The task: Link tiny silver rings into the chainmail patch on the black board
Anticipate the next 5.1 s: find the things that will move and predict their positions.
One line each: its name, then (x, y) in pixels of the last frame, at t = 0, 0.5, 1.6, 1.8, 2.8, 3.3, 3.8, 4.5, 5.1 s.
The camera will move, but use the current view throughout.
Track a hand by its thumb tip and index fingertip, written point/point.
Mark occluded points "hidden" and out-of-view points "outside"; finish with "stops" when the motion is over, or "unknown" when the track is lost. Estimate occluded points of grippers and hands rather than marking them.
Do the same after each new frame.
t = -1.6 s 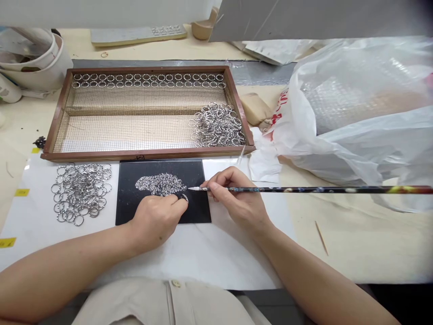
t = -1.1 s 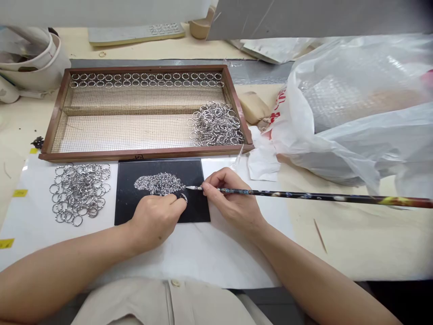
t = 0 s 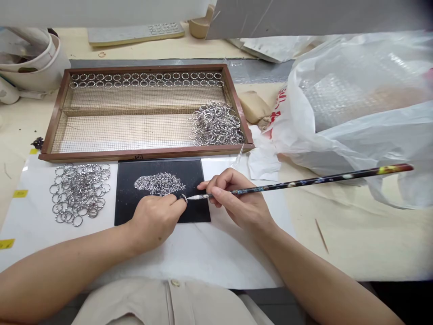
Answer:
long dark patterned pencil with white tip: (300, 182) (302, 183) (309, 183) (309, 186) (309, 187) (309, 187) (312, 186) (309, 195) (311, 184)
right hand: (212, 187)/(220, 195) (212, 187)/(221, 195) (215, 182)/(223, 192) (216, 188)/(225, 197) (213, 188)/(223, 197) (214, 188)/(223, 198) (214, 184)/(223, 193) (205, 181)/(214, 189) (214, 186)/(223, 196)

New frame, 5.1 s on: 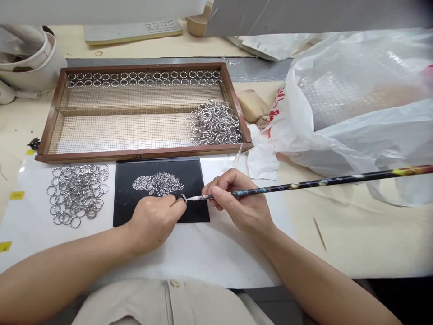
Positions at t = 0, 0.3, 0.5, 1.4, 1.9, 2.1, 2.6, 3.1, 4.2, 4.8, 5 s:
long dark patterned pencil with white tip: (310, 183) (310, 186) (311, 187) (311, 191) (305, 190) (304, 191) (283, 175) (286, 175) (291, 177) stops
right hand: (213, 186)/(222, 196) (212, 186)/(221, 197) (211, 187)/(221, 197) (213, 187)/(223, 197) (203, 181)/(211, 188) (203, 181)/(211, 188) (211, 181)/(220, 190) stops

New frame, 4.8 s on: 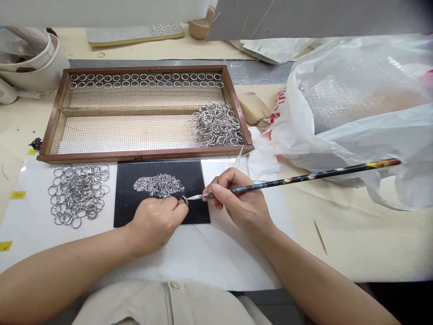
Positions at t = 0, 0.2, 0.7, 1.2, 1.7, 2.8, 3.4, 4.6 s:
long dark patterned pencil with white tip: (294, 180) (293, 180) (299, 183) (301, 183) (301, 181) (308, 192) stops

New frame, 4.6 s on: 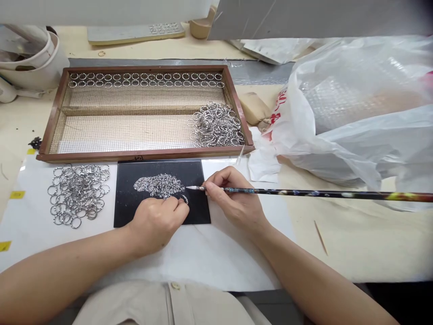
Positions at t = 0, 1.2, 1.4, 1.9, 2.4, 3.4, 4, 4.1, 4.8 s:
long dark patterned pencil with white tip: (309, 193) (308, 191) (308, 191) (309, 192) (309, 192) (307, 198) (307, 210) (307, 210) (306, 189)
right hand: (207, 182)/(217, 190) (214, 189)/(224, 197) (213, 189)/(223, 197) (212, 189)/(222, 197) (210, 182)/(220, 190) (205, 183)/(214, 190) (204, 186)/(214, 191) (204, 186)/(213, 192) (210, 188)/(219, 189)

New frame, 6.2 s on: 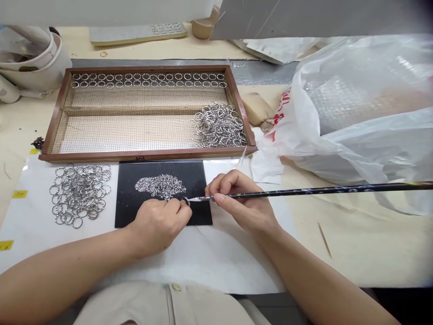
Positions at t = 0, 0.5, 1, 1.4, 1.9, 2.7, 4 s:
long dark patterned pencil with white tip: (311, 191) (311, 190) (306, 200) (304, 200) (289, 178) (289, 177) (310, 193)
right hand: (215, 193)/(226, 198) (214, 193)/(226, 197) (205, 186)/(215, 190) (206, 185)/(216, 190) (216, 185)/(224, 192) (214, 186)/(223, 193) (207, 186)/(217, 193)

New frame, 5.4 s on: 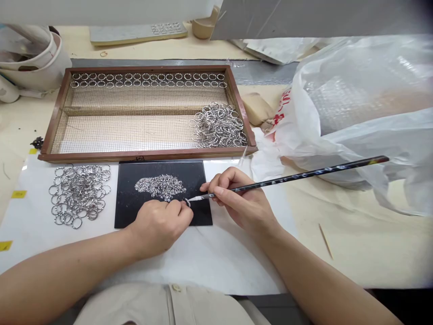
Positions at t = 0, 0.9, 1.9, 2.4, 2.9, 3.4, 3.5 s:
long dark patterned pencil with white tip: (289, 178) (291, 178) (307, 193) (308, 193) (309, 191) (294, 182) (295, 182)

